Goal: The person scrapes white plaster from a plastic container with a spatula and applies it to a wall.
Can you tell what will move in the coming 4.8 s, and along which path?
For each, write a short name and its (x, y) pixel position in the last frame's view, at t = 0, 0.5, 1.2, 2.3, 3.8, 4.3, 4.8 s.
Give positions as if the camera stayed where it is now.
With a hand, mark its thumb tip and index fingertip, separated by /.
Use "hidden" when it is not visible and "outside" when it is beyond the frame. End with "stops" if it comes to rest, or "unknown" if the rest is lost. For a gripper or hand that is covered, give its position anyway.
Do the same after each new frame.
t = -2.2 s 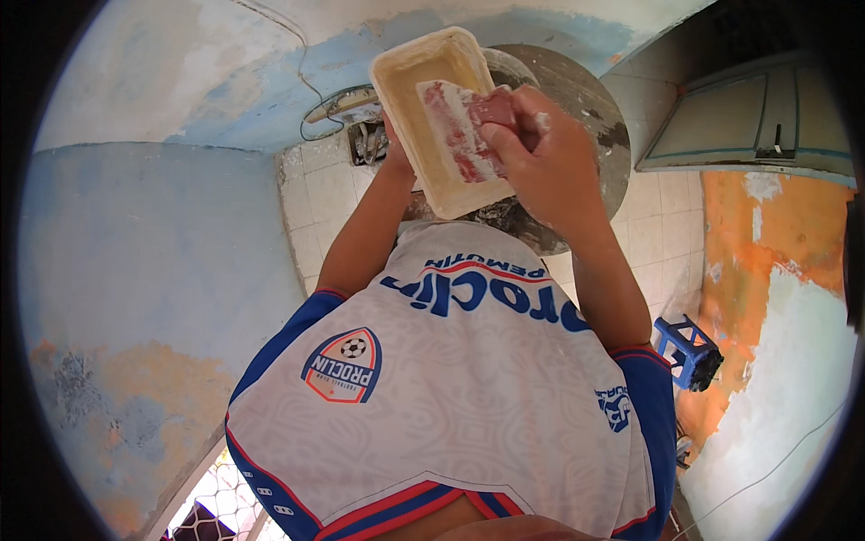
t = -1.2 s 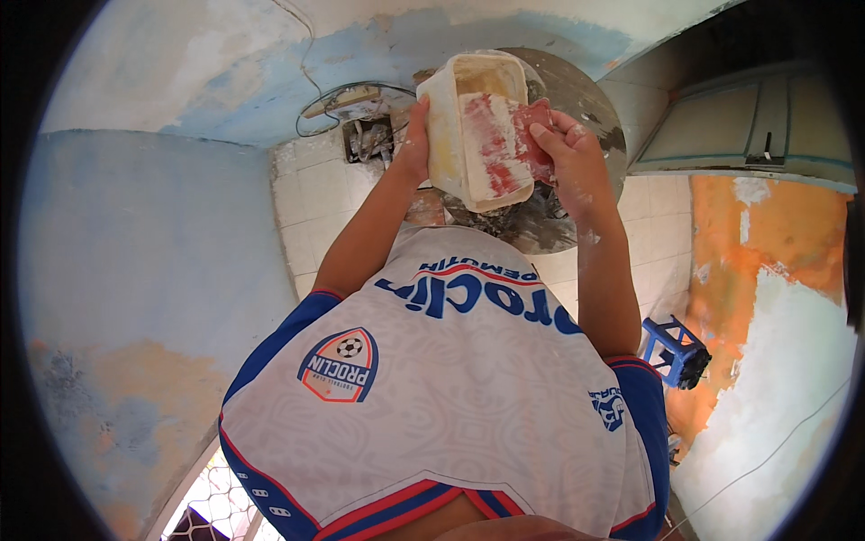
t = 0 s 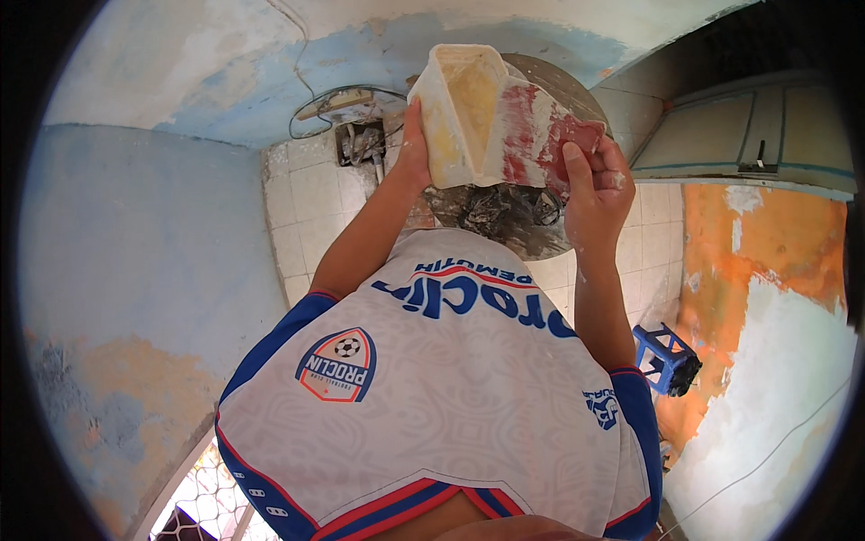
white rectangular plastic tub: (470, 118) (464, 113) (469, 118) (432, 132) (390, 138) (336, 132) (307, 142)
red plastic plaster spatula: (543, 135) (550, 130) (528, 131) (452, 141) (357, 126) (313, 97) (286, 98)
right hand: (574, 147)/(575, 129) (575, 138)/(576, 122) (548, 134)/(549, 117) (466, 143)/(468, 122) (361, 127)/(366, 113) (307, 114)/(321, 101) (280, 121)/(290, 114)

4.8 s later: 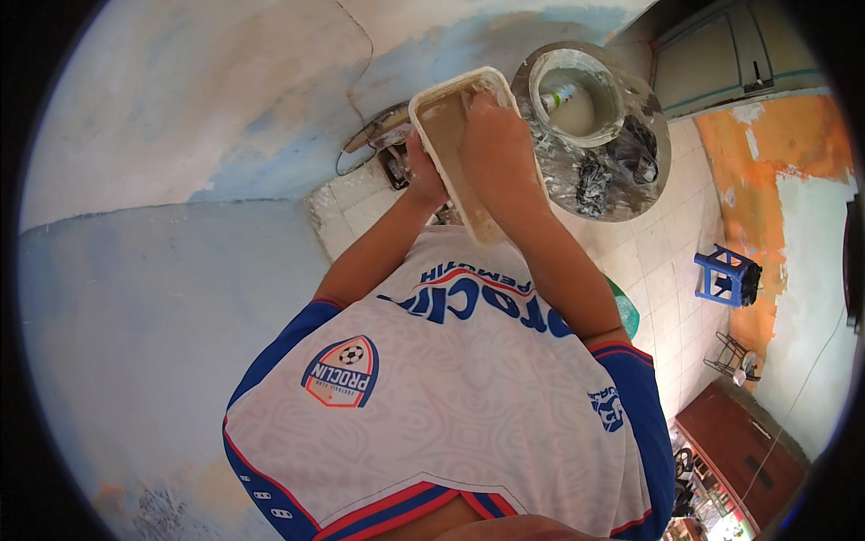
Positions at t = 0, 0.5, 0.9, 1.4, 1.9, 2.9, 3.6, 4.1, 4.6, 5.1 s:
white rectangular plastic tub: (473, 149) (465, 165) (463, 161) (464, 160) (461, 166) (463, 165) (548, 138) (599, 139) stops
red plastic plaster spatula: (473, 100) (453, 121) (442, 127) (433, 133) (423, 148) (439, 146) (551, 96) (611, 122) (620, 123) (622, 129)
left hand: (412, 125)/(463, 104) (420, 153)/(469, 146) (411, 147)/(458, 138) (406, 144)/(455, 133) (403, 145)/(450, 135) (402, 145)/(449, 129) (486, 118)/(525, 97) (543, 121)/(577, 101) (555, 123)/(582, 103) (558, 128)/(577, 101)
right hand: (473, 125)/(479, 117) (454, 146)/(459, 145) (448, 139)/(450, 134) (440, 145)/(445, 133) (425, 156)/(423, 138) (445, 157)/(440, 136) (551, 108)/(544, 93) (614, 125)/(601, 115) (628, 132)/(611, 120) (632, 141)/(617, 129)

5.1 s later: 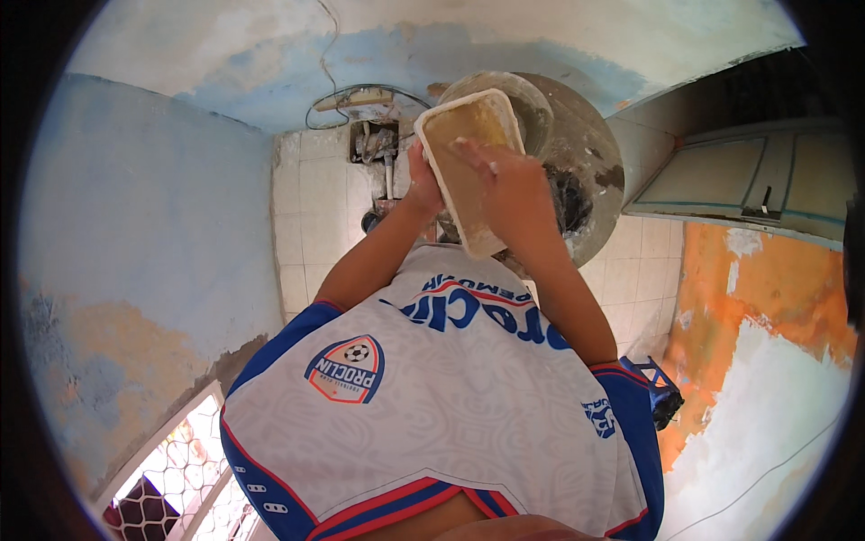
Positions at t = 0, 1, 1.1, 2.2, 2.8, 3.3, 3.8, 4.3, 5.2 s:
white rectangular plastic tub: (474, 169) (476, 146) (480, 145) (484, 151) (472, 170) (438, 197) (447, 225) (484, 227) (497, 230)
red plastic plaster spatula: (470, 154) (507, 149) (501, 150) (522, 162) (497, 183) (474, 200) (477, 215) (510, 213) (504, 211)
left hand: (411, 137)/(465, 120) (422, 124)/(466, 120) (424, 124)/(467, 120) (428, 124)/(476, 126) (418, 135)/(465, 140) (379, 158)/(424, 159) (367, 195)/(381, 202) (427, 184)/(429, 190) (493, 147)/(495, 124)
right hand: (476, 171)/(465, 153) (517, 146)/(514, 132) (511, 149)/(508, 135) (544, 152)/(556, 134) (515, 177)/(525, 165) (476, 198)/(481, 200) (476, 218)/(480, 216) (511, 213)/(511, 210) (541, 176)/(547, 168)

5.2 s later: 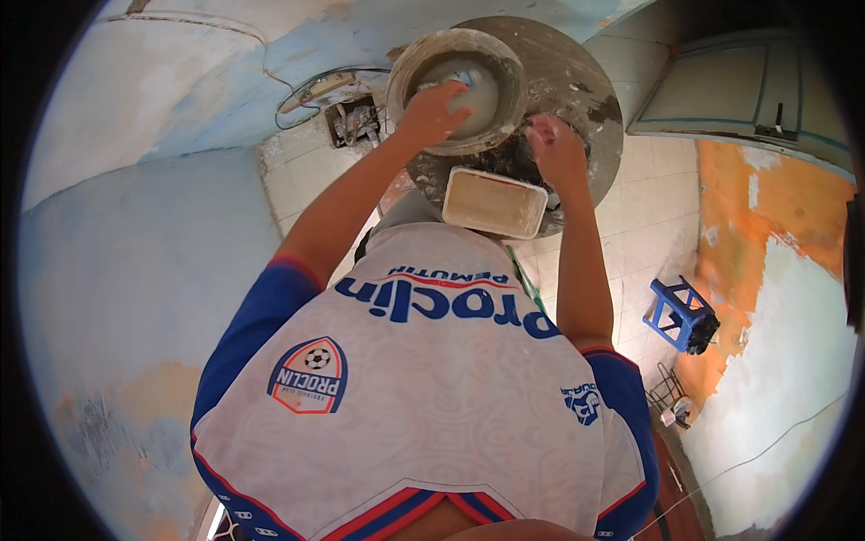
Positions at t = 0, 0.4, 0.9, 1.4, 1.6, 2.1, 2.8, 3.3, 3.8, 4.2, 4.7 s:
small white bottle with blue-green label: (457, 81) (460, 80) (463, 80) (467, 79) (469, 81) (472, 79) (491, 72) (520, 144) (522, 210) (516, 201) (518, 208)
left hand: (464, 112)/(461, 87) (455, 97)/(462, 86) (452, 101)/(456, 94) (469, 104)/(461, 74) (474, 106)/(467, 73) (473, 103)/(471, 71) (454, 104)/(448, 76) (447, 154)/(429, 135) (446, 205)/(431, 189) (440, 205)/(426, 189) (438, 205)/(419, 190)
right hand: (524, 136)/(529, 125) (482, 116)/(483, 114) (478, 109)/(480, 111) (478, 84)/(496, 79) (464, 81)/(477, 71) (468, 77)/(480, 68) (490, 68)/(501, 48) (507, 142)/(516, 104) (505, 213)/(503, 180) (505, 209)/(503, 176) (512, 218)/(508, 188)

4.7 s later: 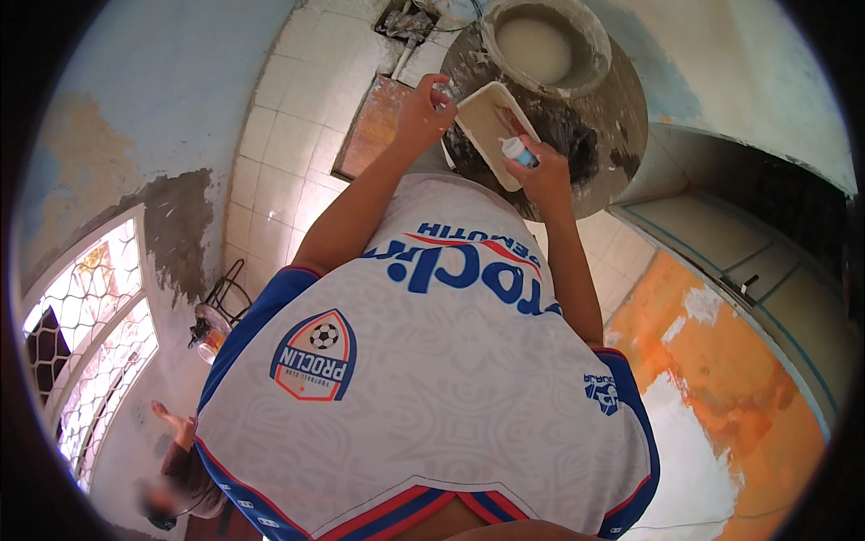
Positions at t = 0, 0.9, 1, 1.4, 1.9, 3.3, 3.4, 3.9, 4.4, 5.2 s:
small white bottle with blue-green label: (524, 156) (531, 159) (536, 162) (578, 91) (565, 41) (526, 173) (527, 173) (528, 173) (530, 168) (546, 44)
left hand: (452, 106)/(446, 83) (451, 108)/(420, 70) (451, 109)/(418, 71) (467, 73)/(437, 36) (486, 59)/(477, 31) (477, 95)/(471, 77) (476, 95)/(471, 77) (478, 94)/(474, 77) (479, 95)/(474, 78) (457, 73)/(456, 69)
right hand: (508, 163)/(523, 138) (515, 162)/(527, 141) (519, 158)/(531, 137) (569, 82)/(583, 61) (551, 36)/(565, 29) (509, 174)/(530, 158) (511, 175)/(531, 158) (510, 175)/(530, 158) (511, 171)/(530, 152) (531, 41)/(553, 37)

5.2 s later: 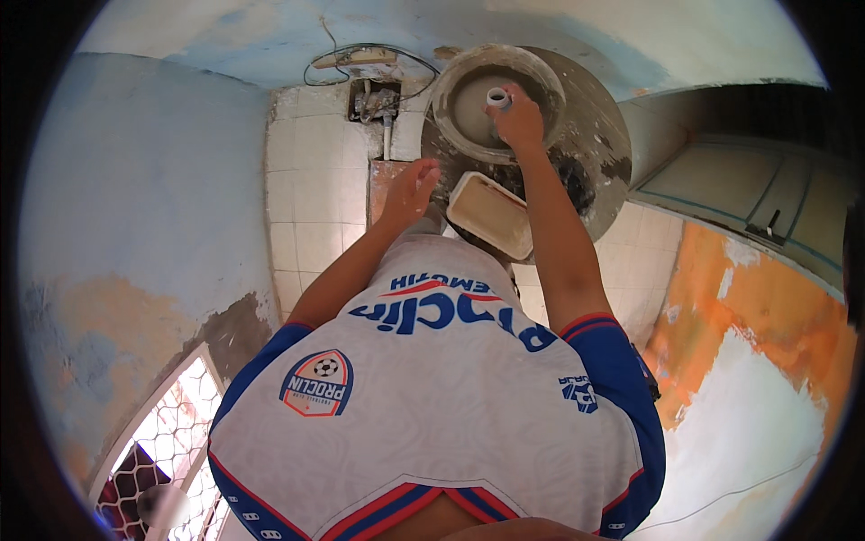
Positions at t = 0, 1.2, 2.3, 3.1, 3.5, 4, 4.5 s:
white rectangular plastic tub: (492, 215) (492, 215) (491, 209) (573, 214) (570, 219) (505, 224) (406, 238)
red plastic plaster spatula: (506, 196) (506, 196) (504, 192) (585, 203) (583, 200) (528, 204) (407, 257)
left hand: (436, 172)/(434, 166) (441, 187)/(439, 184) (463, 211)/(467, 211) (469, 210)/(477, 209) (480, 189)/(541, 172) (430, 219)/(494, 181) (334, 265)/(367, 205)
right hand: (486, 106)/(504, 89) (509, 132)/(509, 122) (534, 206)/(524, 192) (618, 227)/(611, 208) (629, 247)/(621, 223) (590, 284)/(590, 264) (436, 279)/(437, 260)

